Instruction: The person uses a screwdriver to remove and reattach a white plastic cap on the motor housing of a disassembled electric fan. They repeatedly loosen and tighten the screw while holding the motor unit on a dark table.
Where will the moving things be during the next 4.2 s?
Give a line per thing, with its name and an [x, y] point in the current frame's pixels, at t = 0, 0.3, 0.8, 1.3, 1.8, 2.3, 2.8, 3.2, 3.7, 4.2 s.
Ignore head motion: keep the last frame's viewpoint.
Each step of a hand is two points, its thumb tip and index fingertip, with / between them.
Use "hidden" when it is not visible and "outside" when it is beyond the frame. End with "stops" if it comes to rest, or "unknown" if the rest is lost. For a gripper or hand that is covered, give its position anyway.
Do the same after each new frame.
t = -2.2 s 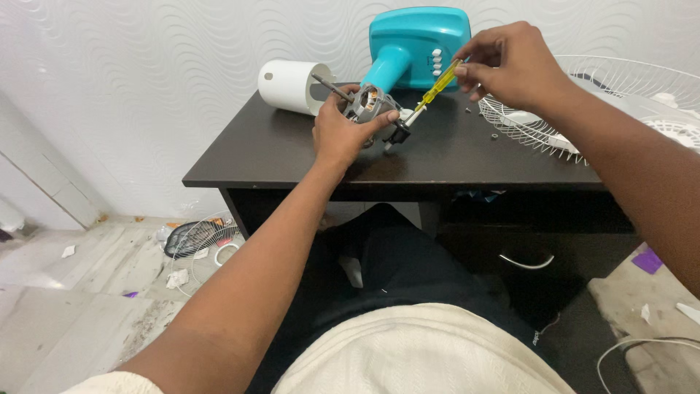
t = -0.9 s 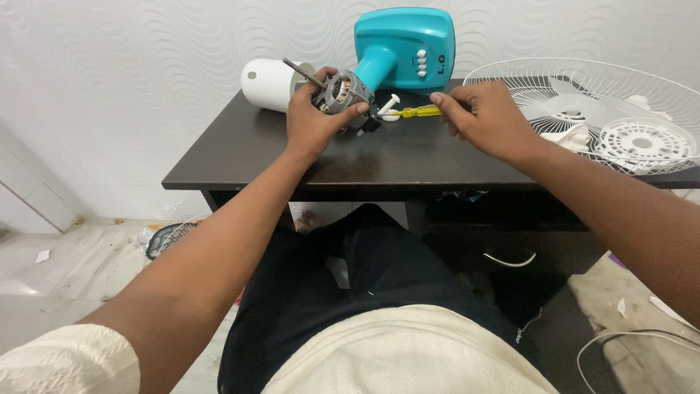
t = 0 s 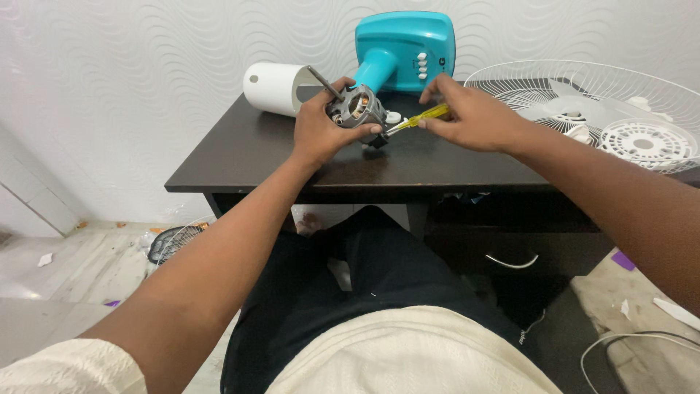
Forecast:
yellow screwdriver: [422, 117] [421, 117] [422, 118] [421, 122] [423, 121] [410, 124] [410, 124] [406, 126] [421, 122] [419, 124]
right hand: [421, 124]/[429, 102] [417, 121]/[436, 113] [419, 128]/[434, 115] [421, 129]/[439, 122] [415, 129]/[431, 120] [417, 124]/[432, 121] [416, 126]/[432, 123] [412, 127]/[425, 122] [409, 135]/[422, 120] [408, 139]/[419, 114]

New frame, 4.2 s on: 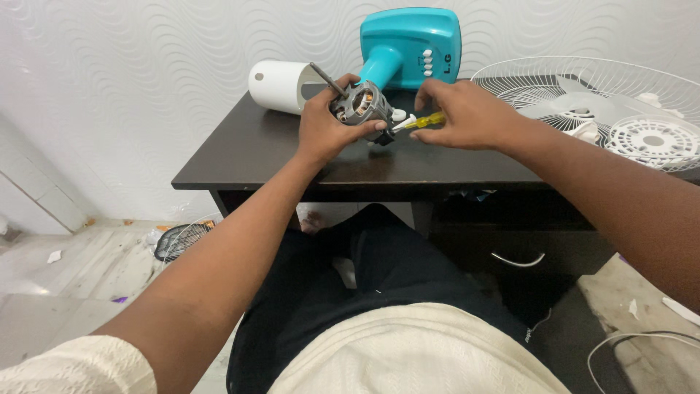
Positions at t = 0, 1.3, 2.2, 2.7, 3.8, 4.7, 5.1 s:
yellow screwdriver: [424, 121] hidden [427, 95] [427, 94] [429, 105] [425, 103] [420, 103]
left hand: [387, 127]/[363, 84] [379, 118]/[350, 76] [385, 128]/[356, 74] [385, 126]/[355, 77] stops
right hand: [413, 136]/[425, 112] [416, 117]/[438, 119] [433, 100]/[428, 90] [435, 98]/[429, 88] [429, 93]/[441, 113] [428, 109]/[422, 99] [427, 105]/[424, 99]

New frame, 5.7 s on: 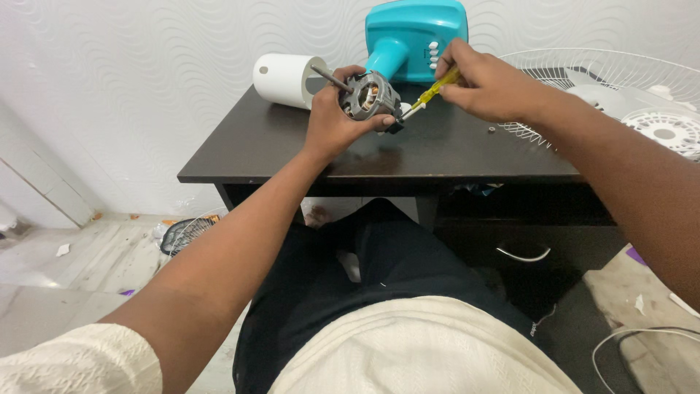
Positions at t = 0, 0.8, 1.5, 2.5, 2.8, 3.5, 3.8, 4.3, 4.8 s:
yellow screwdriver: [432, 92] [436, 91] [436, 103] [435, 110] [434, 102] [435, 99] [435, 94] stops
right hand: [446, 94]/[446, 77] [455, 76]/[447, 58] [446, 73]/[468, 101] [447, 82]/[465, 112] [450, 81]/[456, 81] [451, 75]/[467, 101] [454, 74]/[459, 69] [451, 71]/[463, 80] [456, 65]/[458, 67]

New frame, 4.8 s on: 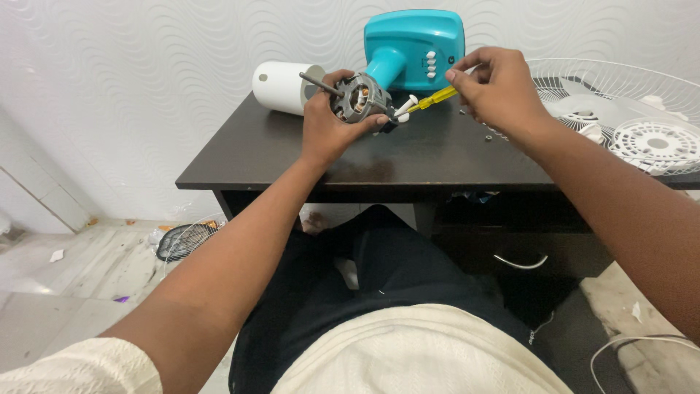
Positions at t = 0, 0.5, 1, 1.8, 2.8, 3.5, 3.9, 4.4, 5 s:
gray metal fan motor: [362, 100] [363, 101] [363, 100] [361, 101] [354, 96] [361, 98] [364, 99] [345, 95] [365, 113]
yellow screwdriver: [429, 102] [426, 97] [429, 100] [430, 98] [434, 81] [436, 94] [447, 106] [431, 134] [413, 142]
left hand: [387, 121]/[353, 76] [388, 124]/[354, 77] [387, 122]/[352, 77] [386, 121]/[351, 75] [366, 97]/[338, 75] [381, 112]/[351, 78] [385, 113]/[353, 76] [336, 80]/[332, 72] [364, 102]/[355, 81]
right hand: [452, 76]/[454, 77] [448, 79]/[457, 86] [448, 79]/[451, 76] [450, 78]/[463, 95] [406, 91]/[407, 79] [413, 111]/[409, 97] [432, 120]/[426, 108] [412, 138]/[415, 132] [388, 150]/[392, 112]

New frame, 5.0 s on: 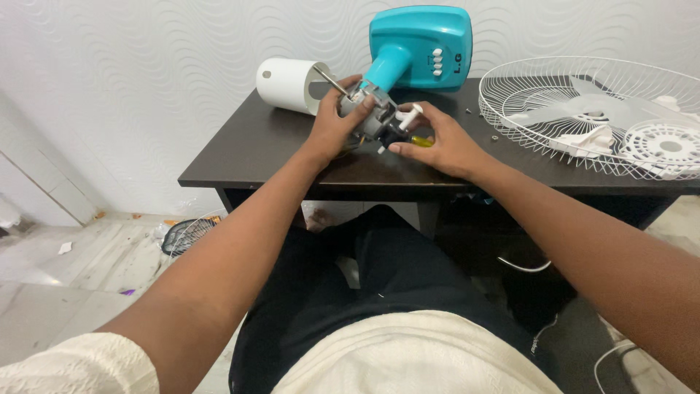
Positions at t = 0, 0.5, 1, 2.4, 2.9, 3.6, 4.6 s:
gray metal fan motor: [372, 112] [383, 120] [387, 115] [388, 123] [382, 125] [381, 124] [390, 114]
yellow screwdriver: [421, 141] hidden hidden hidden hidden hidden [447, 96]
left hand: [371, 100]/[362, 78] [343, 82]/[371, 94] [334, 80]/[365, 103] [383, 108]/[355, 109] [393, 113]/[374, 103] [394, 116]/[378, 102] [404, 138]/[373, 90]
right hand: [395, 150]/[400, 111] [400, 142]/[407, 134] [415, 125]/[420, 106] [413, 120]/[412, 95] [442, 77]/[447, 76] [416, 117]/[405, 105] [428, 91]/[434, 78]

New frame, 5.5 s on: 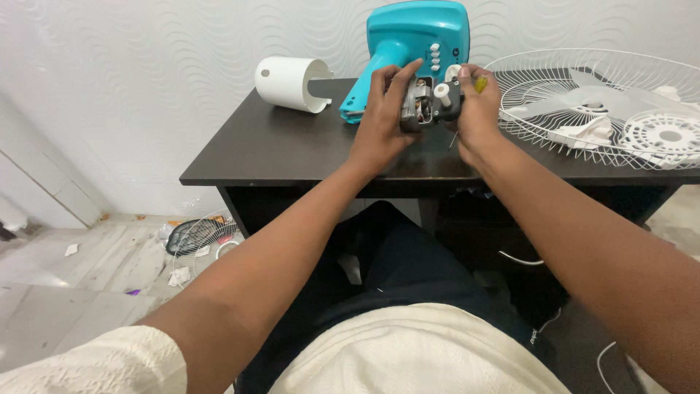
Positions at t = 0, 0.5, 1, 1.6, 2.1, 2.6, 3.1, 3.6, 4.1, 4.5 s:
gray metal fan motor: [422, 104] [410, 115] [411, 125] [419, 117] [425, 93] [416, 87] [388, 94] [388, 95] [358, 89] [328, 92]
yellow screwdriver: [478, 89] [463, 95] [467, 99] [492, 105] [495, 106] [492, 103] [488, 104] [484, 103] [485, 103] [463, 95]
small round white plastic cap: [454, 73] [437, 82] [436, 91] [464, 92] [469, 95] [463, 91] [452, 91] [447, 92] [450, 92] [431, 100]
left hand: [420, 143]/[417, 65] [416, 144]/[403, 89] [402, 140]/[413, 87] [419, 147]/[411, 94] [417, 73]/[412, 95] [387, 70]/[424, 108] [366, 83]/[401, 106] [364, 87]/[401, 114] [333, 76]/[374, 100] [319, 71]/[314, 87]
right hand: [464, 68]/[462, 68] [443, 76]/[443, 76] [441, 88]/[444, 82] [475, 91]/[471, 90] [481, 88]/[472, 90] [476, 85]/[470, 89] [469, 81]/[459, 89] [461, 84]/[450, 87] [462, 86]/[457, 86] [430, 101]/[437, 94]

